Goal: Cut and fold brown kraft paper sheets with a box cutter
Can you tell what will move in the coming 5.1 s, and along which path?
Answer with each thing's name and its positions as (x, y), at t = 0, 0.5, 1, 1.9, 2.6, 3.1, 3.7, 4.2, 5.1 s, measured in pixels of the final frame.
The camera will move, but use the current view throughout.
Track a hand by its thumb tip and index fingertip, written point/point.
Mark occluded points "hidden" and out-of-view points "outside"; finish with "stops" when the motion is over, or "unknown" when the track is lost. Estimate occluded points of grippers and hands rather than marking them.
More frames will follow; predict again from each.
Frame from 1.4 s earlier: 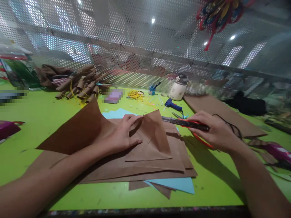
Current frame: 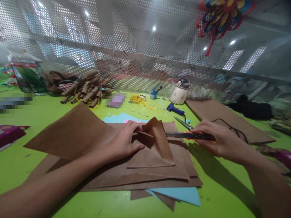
folded brown kraft paper sheet: (109, 136) (109, 136) (115, 139) (112, 139) (113, 139) (113, 139) (115, 139) stops
black and orange box cutter: (192, 136) (194, 156) (196, 168) (196, 174) (188, 173) (182, 172) (186, 179) (174, 175) (157, 172)
left hand: (143, 145)/(143, 133) (144, 144)/(150, 126) (147, 145)/(156, 143) (145, 146)/(160, 148) stops
right hand: (197, 139)/(190, 136) (198, 162)/(191, 156) (199, 174)/(186, 163) (201, 182)/(187, 167) (189, 179)/(178, 166) (183, 179)/(172, 167) (191, 188)/(178, 174) (177, 184)/(167, 173) (159, 180)/(152, 171)

